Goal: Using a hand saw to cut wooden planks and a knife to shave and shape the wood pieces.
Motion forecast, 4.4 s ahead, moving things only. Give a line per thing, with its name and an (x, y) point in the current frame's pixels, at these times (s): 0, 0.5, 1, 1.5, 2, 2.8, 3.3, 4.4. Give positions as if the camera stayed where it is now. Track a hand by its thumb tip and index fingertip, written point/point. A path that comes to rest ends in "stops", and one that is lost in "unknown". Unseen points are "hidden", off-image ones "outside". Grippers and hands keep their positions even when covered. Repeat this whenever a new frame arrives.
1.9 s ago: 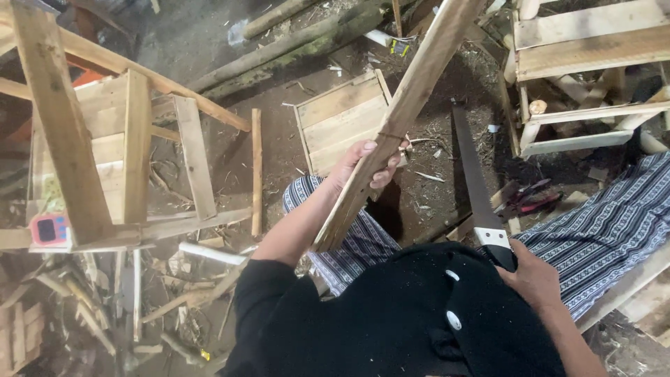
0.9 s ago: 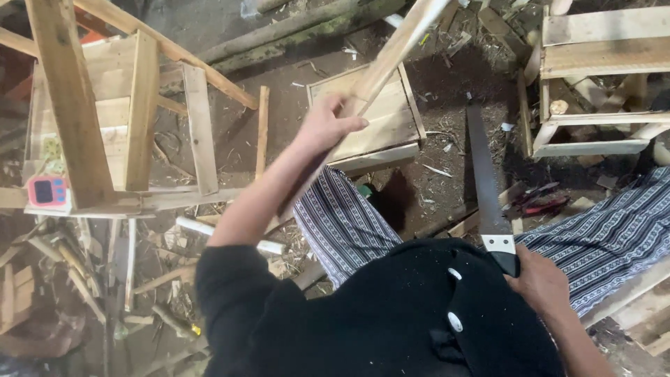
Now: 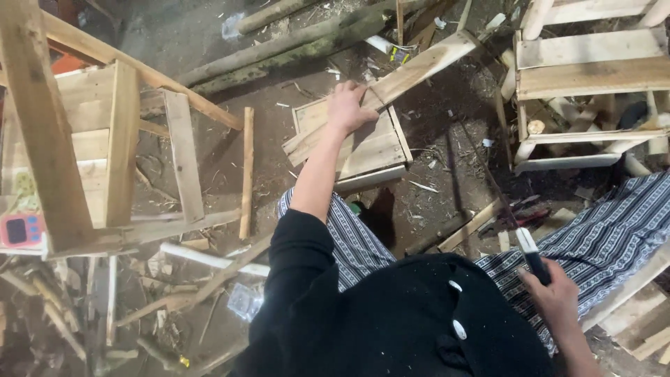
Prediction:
hand saw with black handle: (506, 207) (432, 124) (395, 114) (399, 120) (407, 132) (386, 106) (421, 153) (407, 137)
left hand: (375, 116)/(366, 86) (376, 111)/(364, 84) (364, 99)/(354, 85) (363, 93)/(355, 90) (358, 90)/(352, 93) (358, 89)/(353, 92) (361, 86)/(353, 85) (361, 85)/(356, 88)
right hand: (523, 272)/(532, 264) (460, 207)/(472, 201) (423, 179)/(433, 175) (428, 186)/(437, 178) (437, 204)/(442, 192) (419, 177)/(424, 169) (462, 233)/(467, 224) (445, 209)/(450, 210)

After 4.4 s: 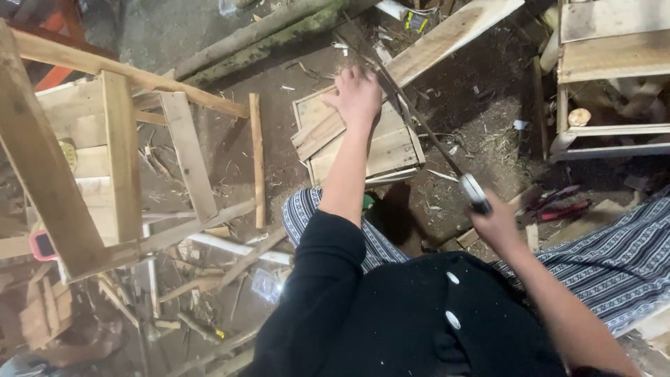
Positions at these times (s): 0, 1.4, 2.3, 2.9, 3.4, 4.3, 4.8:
hand saw with black handle: (424, 126) (428, 133) (417, 114) (441, 149) (419, 108) (410, 100) (443, 144)
light wooden plank: (406, 68) (396, 68) stops
right hand: (466, 208)/(471, 208) (472, 217)/(476, 215) (449, 171)/(455, 162) (482, 234)/(490, 218) (451, 166)/(456, 172) (444, 163)/(447, 165) (488, 240)/(492, 228)

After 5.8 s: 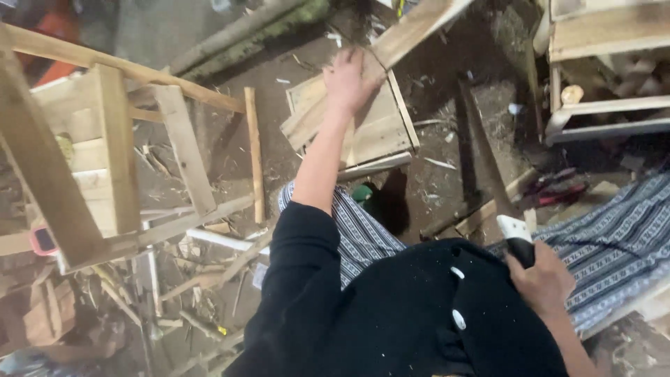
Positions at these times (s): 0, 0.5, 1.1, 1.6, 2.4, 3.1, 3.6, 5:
hand saw with black handle: (494, 178) (478, 198) (438, 173) stops
light wooden plank: (383, 54) (385, 80) (427, 159) (402, 161) (340, 168) (337, 184) (340, 183) (336, 160)
left hand: (384, 76)/(359, 48) (371, 112)/(356, 73) (367, 194)/(379, 173) (291, 234)/(321, 178) (231, 217)/(232, 206) (229, 241)/(231, 229) (234, 248)/(235, 236) (171, 185)/(168, 182)
right hand: (511, 255)/(531, 253) (503, 262)/(520, 237) (508, 156)/(554, 103) (501, 120)/(531, 97) (420, 129)/(443, 116) (436, 146)/(454, 130) (440, 145)/(474, 133) (471, 114)/(456, 102)

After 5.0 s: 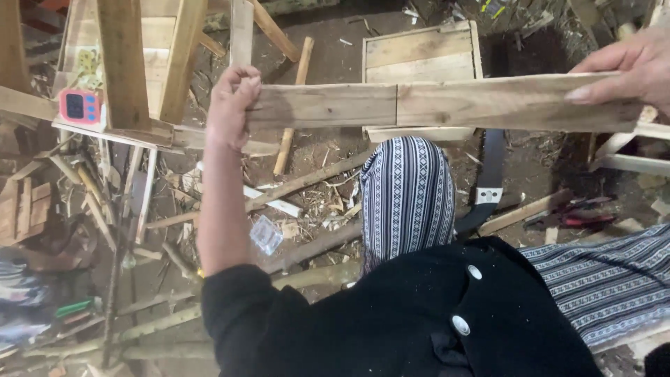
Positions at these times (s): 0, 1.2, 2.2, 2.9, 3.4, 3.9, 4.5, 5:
light wooden plank: (434, 105) (450, 146) (429, 122) (521, 132) (540, 122) (484, 115) (449, 107) (449, 114)
left hand: (256, 78)/(255, 73) (280, 139)/(276, 142) (318, 153)/(337, 133) (337, 192)/(323, 183) (466, 139)/(463, 81) (498, 84)/(510, 91) (436, 66)/(459, 54) (434, 70)/(460, 72)
right hand: (578, 101)/(564, 88) (591, 96)/(568, 101) (547, 124)/(538, 112) (525, 152)/(540, 135) (486, 172)/(492, 159) (470, 205)/(486, 179) (663, 336)/outside (622, 269)/(650, 267)

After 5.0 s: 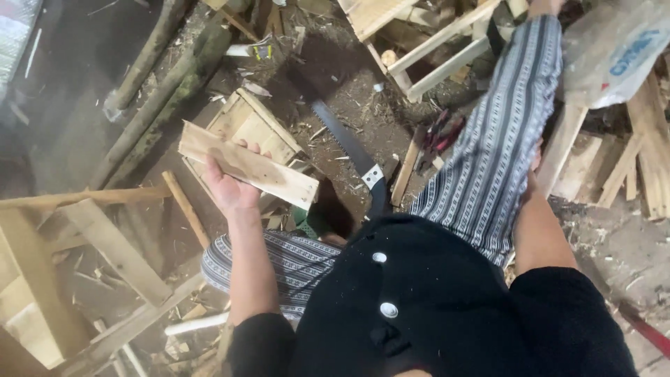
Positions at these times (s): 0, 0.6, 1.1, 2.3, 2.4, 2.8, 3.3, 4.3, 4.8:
light wooden plank: (249, 168) (262, 164) (276, 172) (153, 178) (165, 169) (194, 158) (206, 145) (192, 147) (204, 144)
long-handled dark knife: hidden hidden hidden (545, 169) (474, 149) (299, 143) (295, 145) (303, 136) (299, 140)
left hand: (204, 156)/(225, 139) (217, 148)/(240, 130) (269, 159)/(285, 148) (163, 186)/(148, 151) (172, 180)/(170, 163) (206, 152)/(203, 141) (217, 139)/(212, 120) (205, 147)/(209, 138) (215, 137)/(212, 121)
right hand: (500, 127)/(512, 110) (488, 136)/(504, 124) (494, 246)/(505, 241) (538, 156)/(517, 173) (470, 129)/(460, 134) (300, 164)/(280, 113) (301, 161)/(293, 135) (312, 153)/(305, 126) (312, 160)/(304, 136)

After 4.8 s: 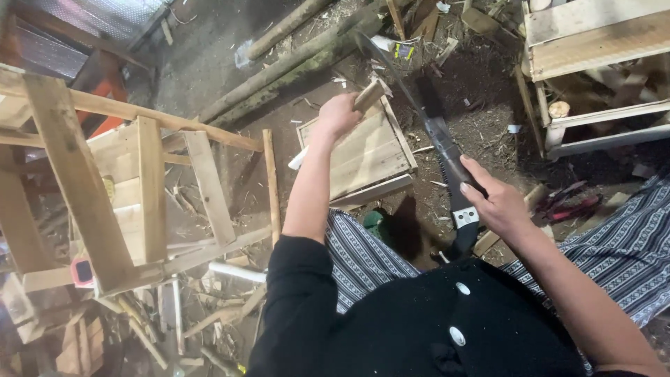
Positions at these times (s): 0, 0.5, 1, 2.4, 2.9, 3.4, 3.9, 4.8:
long-handled dark knife: (455, 162) (446, 160) (440, 158) (442, 162) (443, 161) (446, 162) stops
left hand: (357, 117)/(361, 100) (357, 114)/(355, 102) (358, 114)/(355, 102) (359, 115)/(355, 106) (357, 115)/(352, 109) (358, 117)/(354, 109) (359, 115)/(354, 100) (358, 114)/(352, 111)
right hand: (461, 188)/(462, 160) (450, 177)/(447, 151) (444, 176)/(441, 152) (447, 179)/(447, 156) (447, 179)/(446, 155) (452, 181)/(450, 154) stops

